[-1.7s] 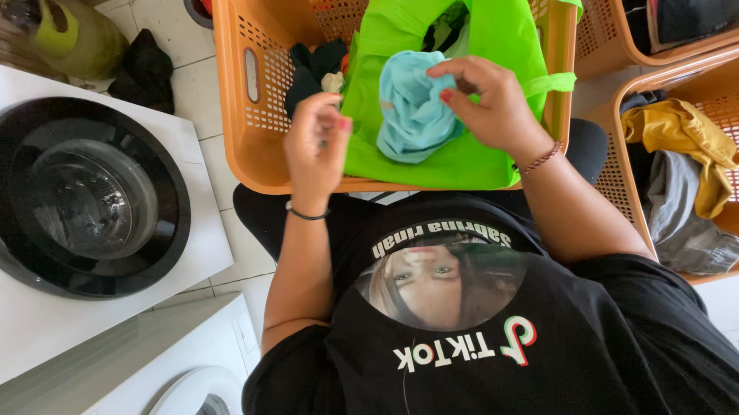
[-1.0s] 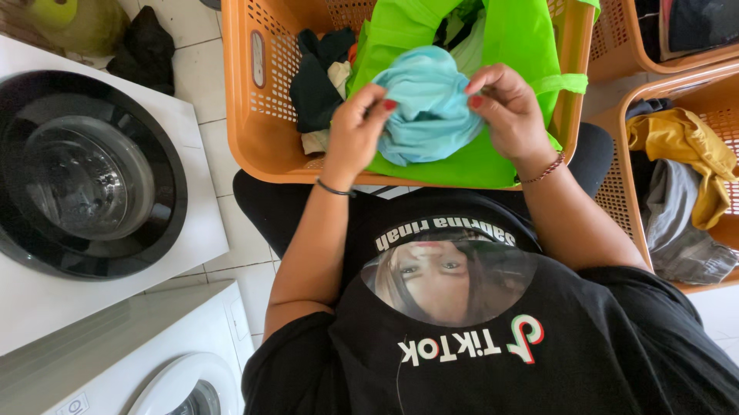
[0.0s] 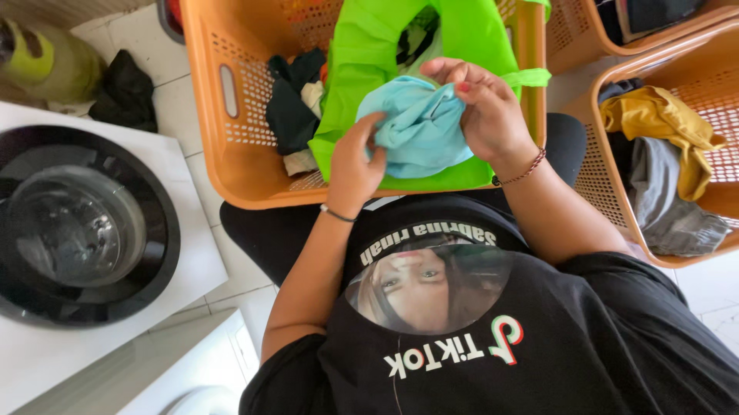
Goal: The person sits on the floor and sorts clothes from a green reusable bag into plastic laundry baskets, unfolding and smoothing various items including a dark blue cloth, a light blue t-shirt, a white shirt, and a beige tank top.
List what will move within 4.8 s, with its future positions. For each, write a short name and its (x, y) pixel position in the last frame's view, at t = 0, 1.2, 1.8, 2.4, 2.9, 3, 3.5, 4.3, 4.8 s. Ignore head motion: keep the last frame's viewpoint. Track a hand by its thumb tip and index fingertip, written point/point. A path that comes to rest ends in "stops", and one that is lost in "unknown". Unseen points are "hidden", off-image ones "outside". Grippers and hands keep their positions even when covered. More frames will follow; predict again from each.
light blue t-shirt: (418, 127) (372, 128) (431, 107) (422, 110) (428, 110) (429, 112) (430, 112) (402, 138) (351, 130)
left hand: (383, 145)/(382, 111) (344, 119)/(342, 113) (391, 158)/(368, 115) (396, 163)/(386, 125) (391, 163)/(381, 133) (386, 162)/(377, 129) (369, 153)/(371, 133) (366, 142)/(359, 122) (295, 130)/(295, 114)
right hand: (456, 91)/(452, 96) (390, 163)/(396, 151) (490, 105)/(505, 93) (437, 119)/(438, 101) (434, 109)/(436, 108) (449, 97)/(451, 96) (406, 117)/(405, 109) (413, 96)/(412, 78) (416, 121)/(415, 109)

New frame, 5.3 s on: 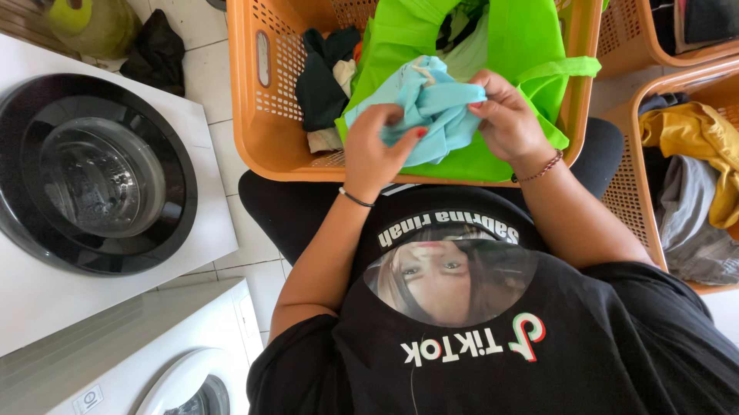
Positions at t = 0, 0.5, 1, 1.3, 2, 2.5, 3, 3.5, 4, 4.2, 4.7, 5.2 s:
light blue t-shirt: (420, 110) (418, 124) (413, 121) (406, 122) (414, 117) (411, 125) (416, 121) (414, 124) (411, 124) (418, 127) (425, 118) (410, 123)
left hand: (417, 129)/(396, 116) (343, 99)/(357, 103) (378, 110)/(389, 111) (348, 105)/(362, 103) (425, 128)/(417, 122) (382, 107)/(385, 116) (408, 121)/(415, 124) (416, 135)/(419, 131) (424, 144)/(424, 141) (406, 131)/(409, 135) (433, 150)/(420, 132) (401, 120)/(395, 143)
right hand: (474, 105)/(472, 102) (480, 95)/(478, 91) (424, 134)/(429, 117) (446, 116)/(449, 109) (447, 118)/(453, 107) (413, 153)/(414, 144) (426, 152)/(431, 139) (430, 150)/(436, 140) (451, 136)/(450, 132) (463, 138)/(464, 135) (481, 132)/(477, 135) (446, 137)/(442, 108)

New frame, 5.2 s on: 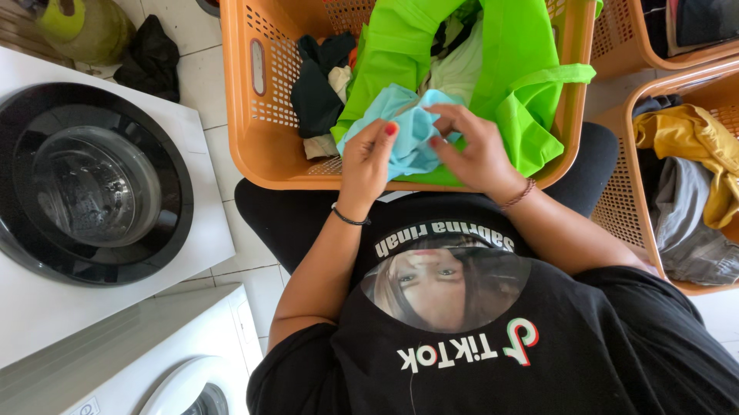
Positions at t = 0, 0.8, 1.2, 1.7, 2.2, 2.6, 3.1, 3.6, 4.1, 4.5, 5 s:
light blue t-shirt: (402, 129) (408, 125) (407, 124) (359, 102) (394, 110) (432, 106) (454, 90) (443, 96) (414, 129) (494, 185) (322, 62)
left hand: (393, 127)/(388, 149) (387, 127)/(387, 132) (355, 109)/(358, 114) (314, 109)/(265, 93) (404, 130)/(400, 119) (351, 123)/(355, 97) (307, 104)/(306, 94) (263, 77)/(266, 56) (439, 191)/(446, 145) (429, 166)/(431, 128) (330, 109)/(303, 61)
right hand: (438, 143)/(433, 114) (440, 144)/(434, 114) (454, 117)/(452, 100) (437, 133)/(441, 121) (437, 141)/(441, 125) (528, 73)/(526, 67) (635, 45)/(631, 40) (638, 50)/(625, 29) (453, 177)/(439, 157) (502, 127)/(498, 100) (494, 110)/(487, 85)

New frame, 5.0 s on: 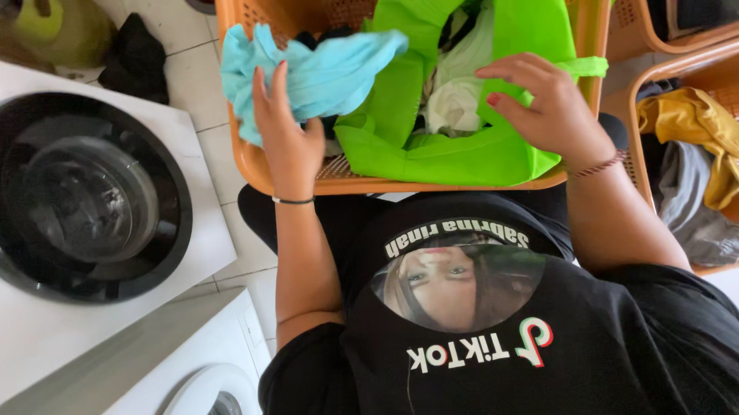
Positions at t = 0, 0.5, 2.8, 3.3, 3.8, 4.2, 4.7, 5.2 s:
light blue t-shirt: (306, 78) (382, 93) stops
white shirt with colorful print: (457, 88) (462, 70) (438, 74) (346, 173) (388, 157) (626, 44) (572, 82) (545, 89)
left hand: (320, 113)/(287, 67) (400, 169)/(393, 154) (372, 160)/(346, 110) (242, 225)/(252, 214) (229, 208)/(235, 192) (297, 59)/(277, 44) (479, 177)/(479, 129) (484, 184)/(487, 170)
right hand: (489, 101)/(480, 76) (483, 121)/(477, 107) (477, 128)/(464, 98) (431, 131)/(417, 105) (466, 73)/(466, 34) (521, 122)/(533, 101) (558, 188)/(560, 175) (561, 164)/(566, 157)

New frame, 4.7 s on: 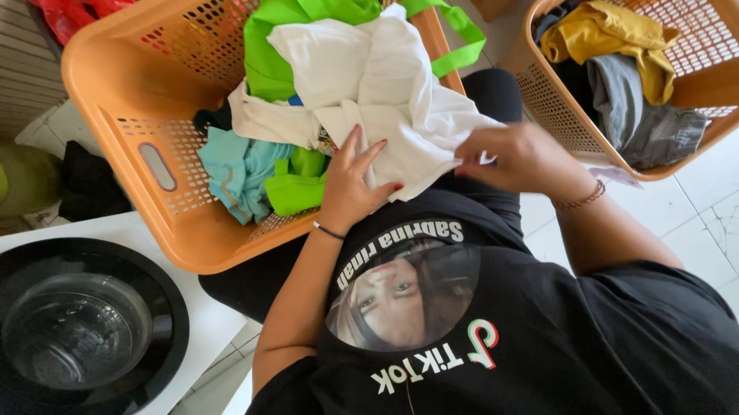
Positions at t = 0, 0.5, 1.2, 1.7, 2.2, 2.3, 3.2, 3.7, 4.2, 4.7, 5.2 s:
white shirt with colorful print: (381, 104) (374, 110) (373, 104) (359, 99) (381, 123) (362, 122) (364, 122) (350, 116) (363, 109) (336, 129) (336, 135)
left hand: (399, 185)/(381, 142) (409, 188)/(406, 174) (379, 146)/(384, 131) (376, 111)/(386, 117) (322, 109)/(322, 87) (305, 109)/(304, 84) (194, 211)/(186, 191) (312, 116)/(294, 104) (285, 76)/(292, 81) (272, 98)/(282, 106) (231, 97)/(244, 104)
right hand: (462, 173)/(460, 160) (465, 146)/(466, 139) (484, 69)/(479, 67) (449, 85)/(445, 73) (476, 106)/(450, 79) (462, 134)/(443, 94) (537, 33)/(529, 17) (406, 74)/(409, 51) (394, 153)/(396, 143) (362, 86)/(359, 83) (351, 123)/(345, 115)

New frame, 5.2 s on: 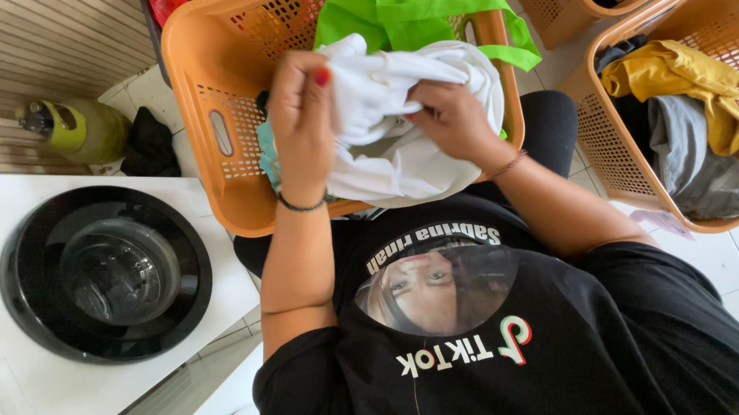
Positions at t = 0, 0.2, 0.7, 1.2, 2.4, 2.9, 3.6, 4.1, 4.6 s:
white shirt with colorful print: (398, 121) (386, 117) (393, 106) (424, 116) (417, 117) (419, 122) (407, 115) (419, 117) (413, 123)
left hand: (316, 65)/(324, 75) (282, 57)/(271, 54) (379, 101)/(367, 77) (312, 104)/(307, 99) (354, 115)/(363, 98) (348, 117)/(334, 101) (415, 156)/(428, 149) (416, 158)/(418, 146) (420, 152)/(411, 133)
right hand: (411, 114)/(407, 105) (446, 90)/(434, 84) (440, 98)/(423, 101) (537, 23)/(543, 34) (434, 130)/(433, 111) (490, 72)/(461, 69) (449, 118)/(439, 111) (508, 78)/(499, 78) (463, 141)/(449, 144)

